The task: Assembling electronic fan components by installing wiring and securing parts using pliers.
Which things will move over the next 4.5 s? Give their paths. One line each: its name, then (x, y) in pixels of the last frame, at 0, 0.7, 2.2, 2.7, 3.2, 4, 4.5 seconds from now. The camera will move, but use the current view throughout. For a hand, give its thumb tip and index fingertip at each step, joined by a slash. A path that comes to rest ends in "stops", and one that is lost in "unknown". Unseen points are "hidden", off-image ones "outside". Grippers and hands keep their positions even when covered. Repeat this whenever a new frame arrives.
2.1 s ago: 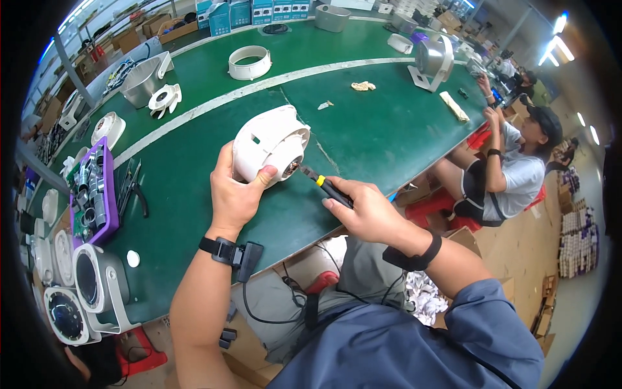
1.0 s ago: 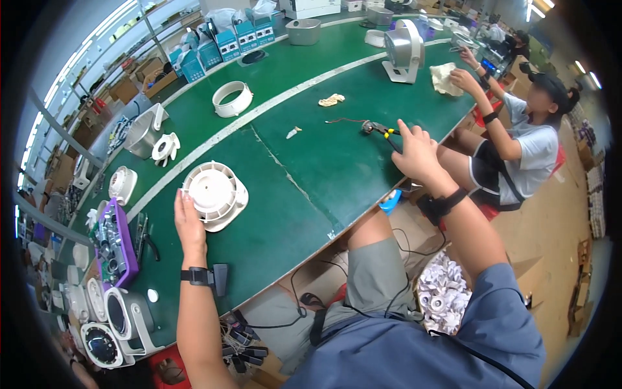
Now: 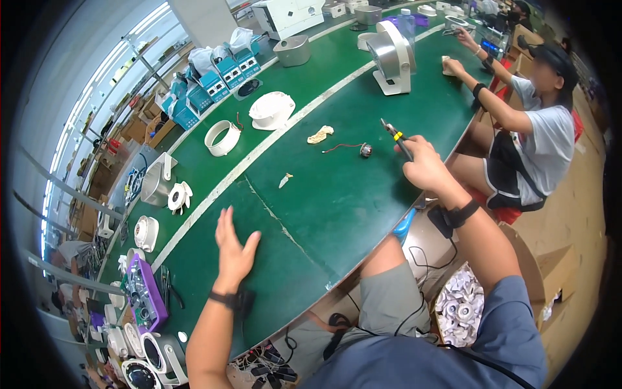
yellow and black pliers: (398, 138) (391, 136) (348, 165) (342, 164) (348, 166) (354, 170) (367, 174)
small motor with red wire: (365, 151) (382, 132) (413, 129) hidden hidden hidden hidden
white fan blade: (179, 197) (179, 197) (250, 159) (537, 293) hidden hidden hidden
white round fan housing: (146, 233) (146, 233) (146, 233) (146, 233) (146, 233) (146, 233) (178, 209)
left hand: (256, 237)/(229, 209) (194, 252)/(172, 230) (230, 157)/(238, 154) (420, 251)/(415, 188) (235, 283)/(238, 275) (149, 197)/(131, 198) (178, 201)/(157, 194)
right hand: (411, 165)/(405, 156) (397, 160)/(399, 154) (366, 188)/(363, 182) (354, 191)/(357, 177) (368, 186)/(358, 156) (371, 187)/(356, 155) (382, 188)/(367, 158)

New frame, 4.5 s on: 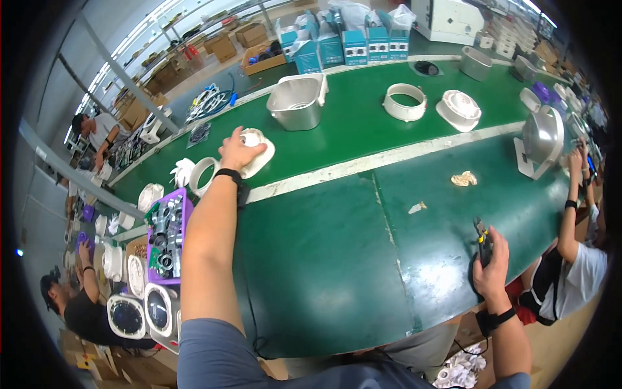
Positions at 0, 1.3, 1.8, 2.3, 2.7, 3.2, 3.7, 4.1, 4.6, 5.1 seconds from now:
yellow and black pliers: (482, 239) (360, 268) (384, 298) (385, 311) (387, 308) (392, 314) (421, 321) (460, 274) (420, 248) (528, 189)
white round fan housing: (253, 152) (318, 278) (325, 300) (338, 301) (344, 296) (350, 289) (301, 272) (300, 268) (328, 260) (352, 175)
small motor with red wire: hidden (322, 259) (337, 282) (346, 288) (353, 280) (358, 282) (388, 280) (542, 233) stops
left hand: (265, 149)/(239, 128) (320, 278)/(292, 250) (338, 319)/(310, 272) (344, 322)/(332, 275) (349, 320)/(345, 274) (350, 316)/(354, 276) (315, 289)/(296, 250) (299, 276)/(269, 242) (335, 287)/(304, 239) (362, 196)/(332, 151)
right hand: (484, 258)/(492, 227) (363, 297)/(358, 270) (394, 320)/(396, 291) (400, 330)/(400, 303) (400, 327)/(402, 309) (396, 332)/(399, 316) (423, 337)/(425, 331) (461, 296)/(471, 268) (426, 267)/(435, 241) (517, 205)/(531, 187)

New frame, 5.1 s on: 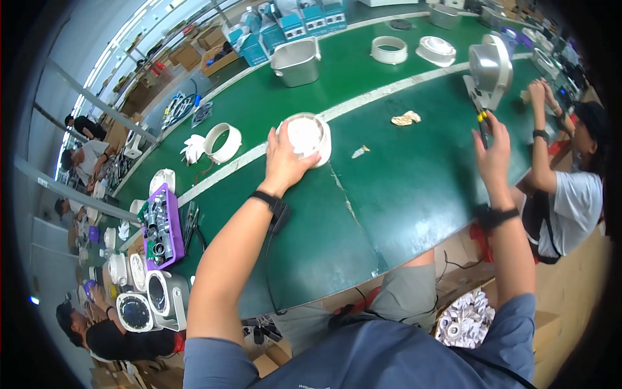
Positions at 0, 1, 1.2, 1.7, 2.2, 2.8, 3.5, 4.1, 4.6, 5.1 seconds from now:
yellow and black pliers: (482, 118) (438, 176) (439, 178) (418, 166) (423, 157) (442, 160) stops
white round fan housing: (305, 139) (353, 89) stops
white fan blade: (193, 148) (205, 142) (208, 137) (275, 106) (533, 349) hidden hidden hidden hidden hidden
left hand: (315, 155)/(281, 121) (218, 142)/(186, 138) (221, 138)/(196, 134) (277, 121)/(275, 98) (521, 285)/(549, 211) (241, 261)/(252, 250) (263, 265)/(269, 253) stops
right hand: (474, 136)/(484, 116) (438, 192)/(442, 166) (438, 192)/(442, 167) (422, 188)/(429, 163) (424, 181)/(429, 162) (433, 174)/(445, 160) (441, 177)/(445, 160) stops

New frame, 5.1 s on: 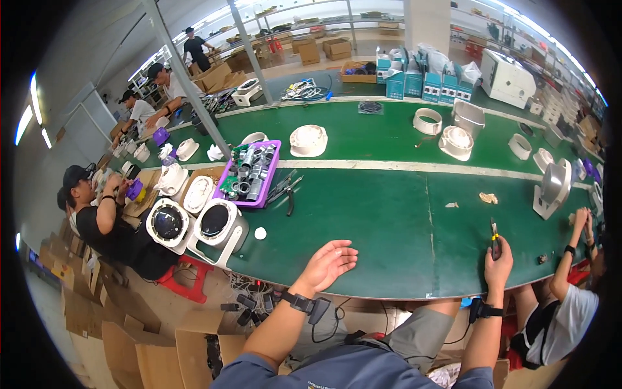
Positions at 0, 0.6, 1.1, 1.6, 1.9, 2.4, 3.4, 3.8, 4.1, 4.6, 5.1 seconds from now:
yellow and black pliers: (495, 238) (466, 214) (438, 187) (439, 187) (451, 180) (443, 183) (441, 184) (442, 184) (441, 184) (434, 185) (431, 184)
right hand: (492, 251)/(500, 238) (458, 226)/(460, 209) (432, 201)/(434, 189) (433, 200)/(434, 191) (443, 191)/(441, 184) (437, 195)/(436, 188) (435, 197)/(434, 189) (437, 198)/(435, 189) (437, 198)/(436, 190) (428, 199)/(429, 190) (427, 200)/(428, 191)

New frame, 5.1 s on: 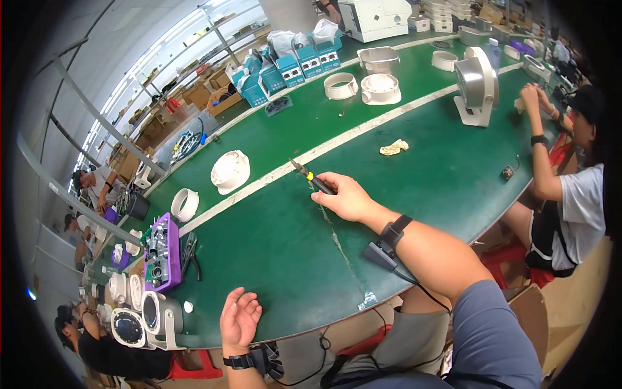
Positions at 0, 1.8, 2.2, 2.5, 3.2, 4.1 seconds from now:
yellow and black pliers: (311, 177) (285, 183) (302, 175) (296, 175) (295, 178) (321, 177)
left hand: (231, 303)/(240, 289) (230, 300)/(236, 286) (226, 299)/(235, 284) (224, 298)/(232, 282) (224, 301)/(231, 284) (245, 302)/(251, 286)

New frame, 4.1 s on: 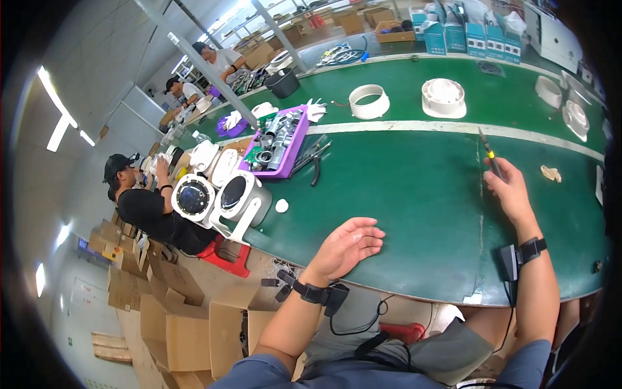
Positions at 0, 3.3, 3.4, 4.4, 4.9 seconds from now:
left hand: (359, 233)/(373, 221) (414, 339)/(419, 339) (410, 336)/(417, 338) (442, 345)/(450, 342) (482, 347)/(481, 345)

